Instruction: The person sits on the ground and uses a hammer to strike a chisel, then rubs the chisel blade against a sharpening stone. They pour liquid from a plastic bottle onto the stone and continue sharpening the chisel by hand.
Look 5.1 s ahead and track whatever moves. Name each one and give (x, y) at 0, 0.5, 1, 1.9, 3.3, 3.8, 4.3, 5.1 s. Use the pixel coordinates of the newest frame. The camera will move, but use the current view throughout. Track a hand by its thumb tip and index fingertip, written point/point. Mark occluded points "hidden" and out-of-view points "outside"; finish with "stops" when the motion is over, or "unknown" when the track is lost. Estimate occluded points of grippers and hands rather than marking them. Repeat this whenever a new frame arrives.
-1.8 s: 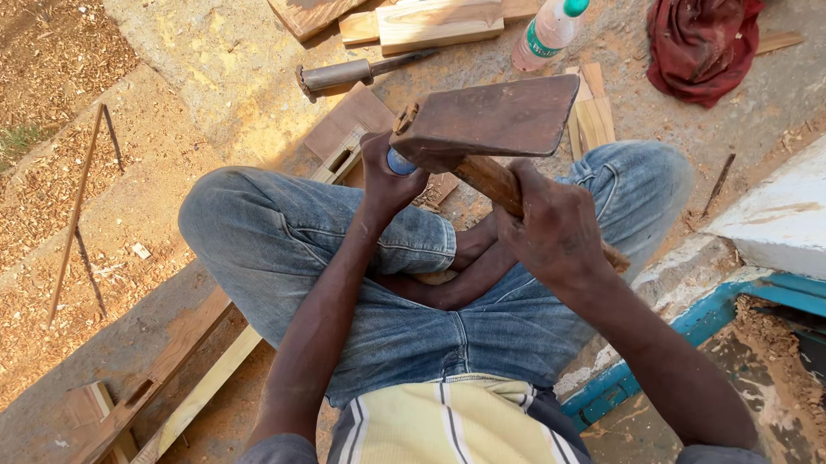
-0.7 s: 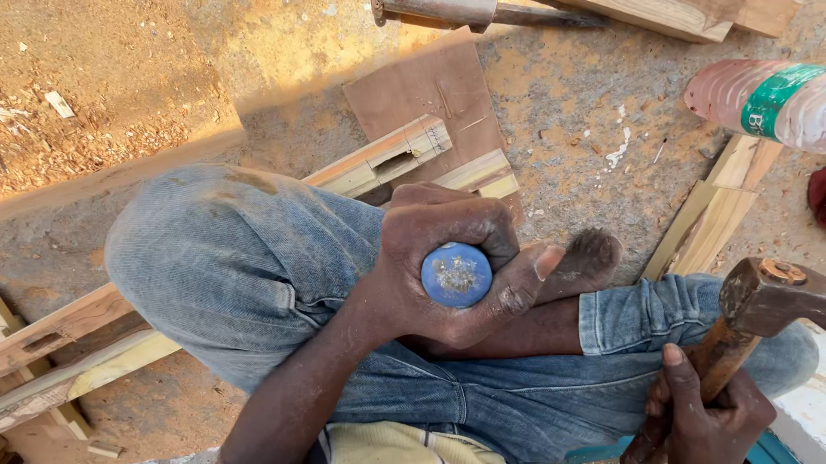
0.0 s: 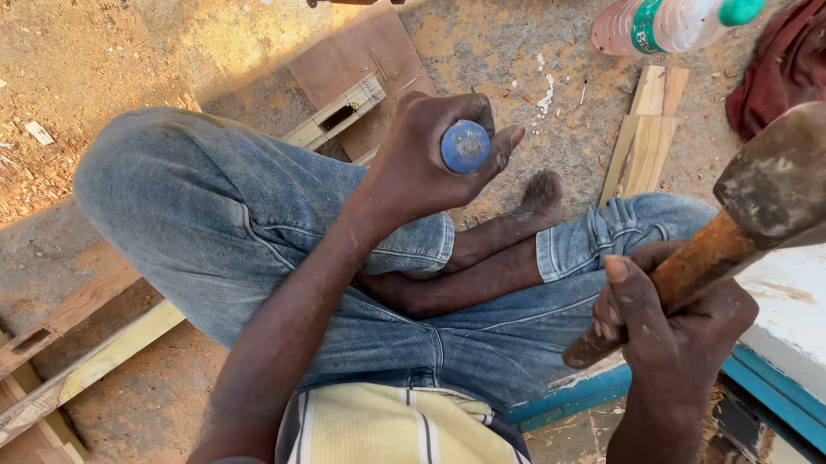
adze hammer with wooden handle: (710, 251) (642, 213) (596, 216) (668, 254) (787, 209) outside (717, 343) (720, 305)
wide chisel with blue handle: (465, 146) (457, 142) (396, 144) (405, 199) (574, 185) (572, 171) (562, 176) (457, 167)
left hand: (520, 145)/(481, 159) (494, 146)/(467, 153) (464, 135)/(426, 157) (463, 174)/(426, 199) (589, 214)/(570, 164) (583, 188)/(561, 153) (574, 192)/(561, 148) (514, 194)/(496, 132)
right hand: (620, 261)/(625, 271) (556, 223)/(585, 218) (567, 242)/(594, 259) (610, 266)/(618, 280) (674, 234)/(714, 245) (804, 224)/outside (754, 195)/(792, 205) (674, 290)/(673, 318)

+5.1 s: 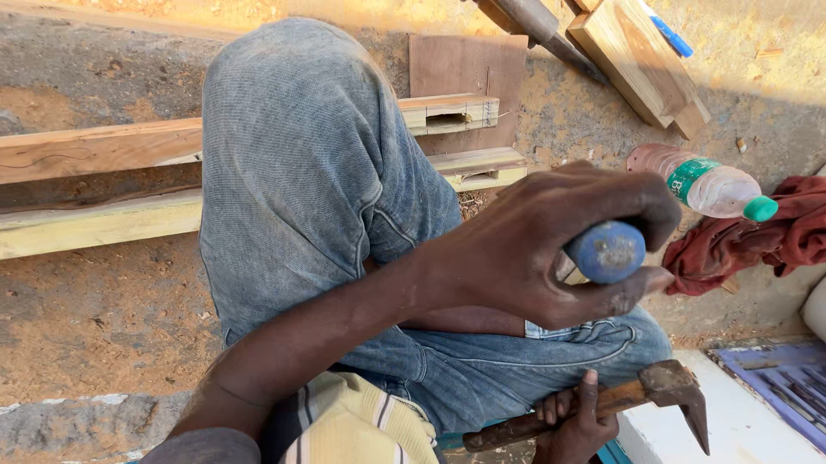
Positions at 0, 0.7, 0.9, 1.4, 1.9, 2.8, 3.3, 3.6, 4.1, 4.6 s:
adze hammer with wooden handle: (619, 397) (605, 384) (601, 381) (603, 378) (598, 384) (574, 248) (573, 214) (600, 163) (533, 186) (522, 185)
wide chisel with blue handle: (607, 251) (685, 293) (627, 315) (654, 363) (691, 351) (637, 354) (611, 293) (810, 219) (483, 14) (511, 11)
left hand: (652, 299)/(674, 251) (570, 179)/(522, 163) (546, 218)/(519, 206) (550, 191)/(518, 179) (585, 207)/(541, 179) (562, 230)/(557, 211) (543, 197)/(547, 151) (625, 118)/(632, 55) (486, 82)/(532, 50) (497, 73)/(556, 45)
right hand: (592, 374)/(582, 394) (579, 364)/(565, 382) (578, 361)/(565, 381) (580, 358)/(565, 374) (581, 359)/(566, 378) (564, 270)/(588, 280) (559, 233)/(589, 241) (570, 197)/(594, 219) (523, 210)/(536, 199) (514, 207)/(530, 198)

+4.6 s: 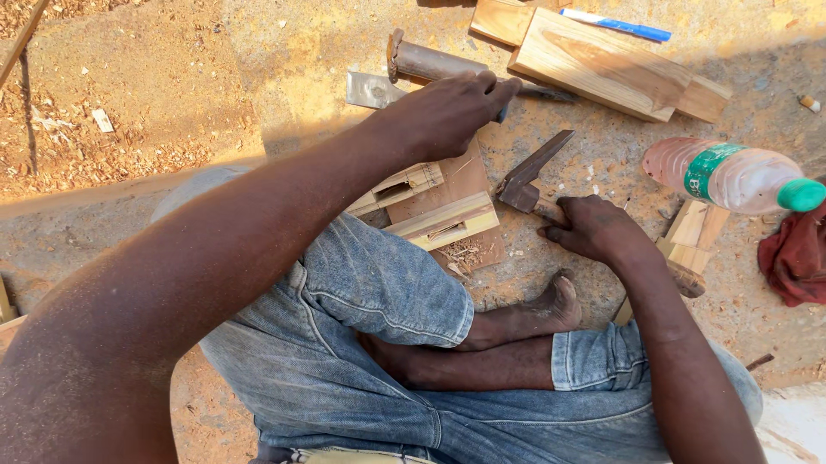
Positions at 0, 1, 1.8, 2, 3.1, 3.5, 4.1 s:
adze hammer with wooden handle: (549, 210) (532, 190) (558, 203) (561, 206) (627, 262) outside (684, 261)
wide chisel with blue handle: (387, 93) (421, 93) stops
narrow chisel with metal handle: (445, 66) (462, 55) (403, 159) (419, 130) (498, 125) (532, 129) (513, 168)
left hand: (468, 119)/(517, 75) (409, 59)/(421, 29) (317, 58)/(400, 36) (368, 136)/(437, 96) (545, 165)/(506, 102) (557, 171)/(541, 128) (533, 202)/(509, 148)
right hand: (544, 236)/(564, 221) (525, 216)/(540, 197) (555, 236)/(578, 225) (561, 238)/(583, 227) (625, 301)/(654, 288) outside (622, 293)/(686, 315)

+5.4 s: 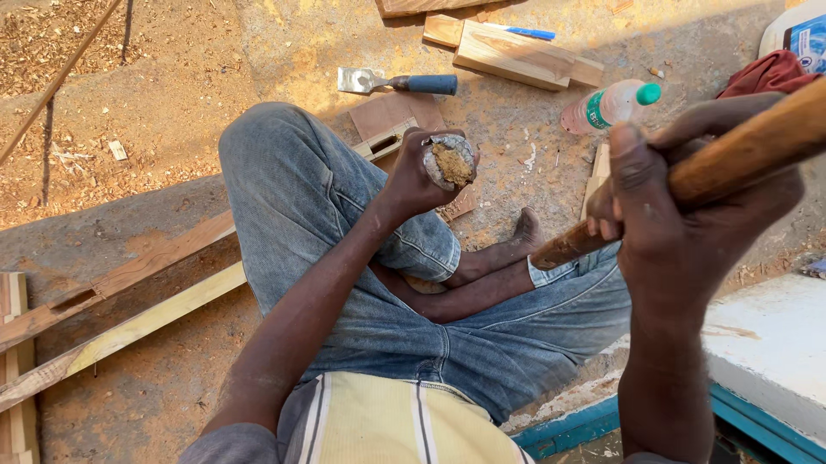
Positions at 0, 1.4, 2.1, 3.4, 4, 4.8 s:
adze hammer with wooden handle: (736, 161) (634, 276) (648, 314) (626, 278) (608, 236) (699, 176)
narrow chisel with metal handle: (449, 161) (426, 200) (367, 138) (396, 123) (459, 115) (481, 131)
left hand: (470, 175)/(450, 131) (488, 160)/(452, 193) (431, 137)/(394, 136) (446, 136)/(447, 133) (499, 137)/(461, 106) (503, 152)/(485, 127)
right hand: (595, 155)/(634, 150) (581, 324)/(595, 324) (607, 365)/(620, 360) (588, 295)/(600, 298) (574, 266)/(588, 266) (610, 161)/(637, 172)

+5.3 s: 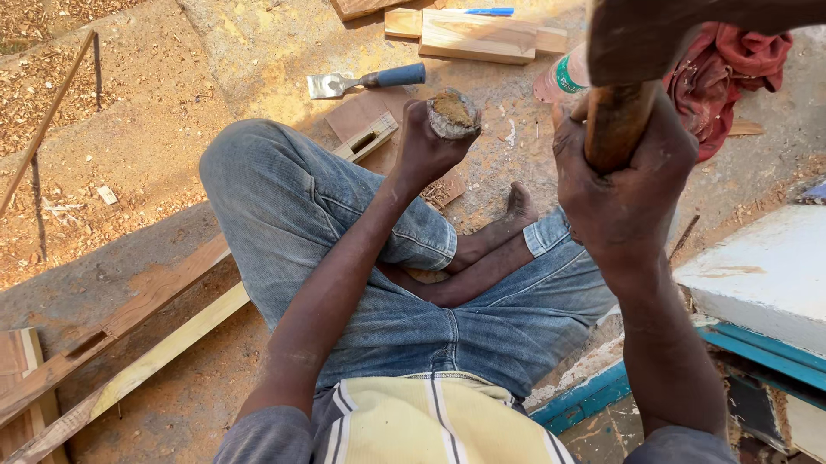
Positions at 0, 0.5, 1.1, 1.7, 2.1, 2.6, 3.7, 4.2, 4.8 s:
adze hammer with wooden handle: (619, 116) (624, 109) (697, 168) (657, 195) (669, 190) stops
narrow chisel with metal handle: (452, 115) (453, 117) (483, 90) (503, 93) (486, 66) (507, 70) (498, 122) (600, 69) (681, 89)
left hand: (482, 125)/(464, 108) (487, 129)/(458, 96) (497, 105)/(484, 104) (504, 101)/(495, 101) (500, 97)/(493, 97) (501, 98)/(492, 98) (515, 122)/(505, 123) (564, 62)/(530, 23) (402, 170)/(398, 163)
right hand: (551, 127)/(573, 124) (568, 126)/(585, 123) (664, 190)/(686, 208) (632, 202)/(659, 210) (680, 183)/(686, 178) (584, 159)/(589, 162) (559, 168)/(565, 166) (581, 122)/(575, 105) (653, 95)/(664, 97)

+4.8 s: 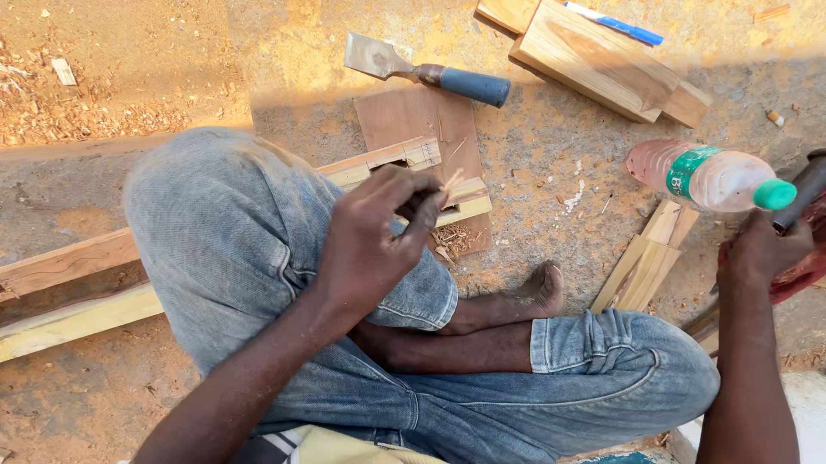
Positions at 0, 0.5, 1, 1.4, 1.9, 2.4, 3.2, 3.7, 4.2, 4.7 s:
narrow chisel with metal handle: (798, 204) (749, 230) (731, 238) (744, 233) (763, 226) stops
long reddish mortised beam: (71, 262) (71, 262) (71, 262) outside outside outside outside outside outside outside
long pale yellow mortised beam: (84, 320) (84, 320) (84, 320) (84, 320) (84, 320) (94, 277) (6, 289) (252, 196) (252, 196) (307, 202)
left hand: (430, 217)/(429, 203) (523, 413)/(548, 390) (237, 304)/(236, 291) (137, 161)/(83, 121) (91, 64)/(35, 37) (261, 225)/(214, 181) (251, 225)/(225, 186) (129, 179)/(89, 150) (46, 80)/outside outside
right hand: (763, 196)/(774, 204) (730, 207)/(757, 194) (701, 277)/(709, 276) (552, 181)/(564, 161) (513, 224)/(522, 205) (488, 201)/(513, 157) (527, 196)/(548, 161) (491, 188)/(510, 157) (475, 222)/(483, 190) (444, 199)/(456, 173)

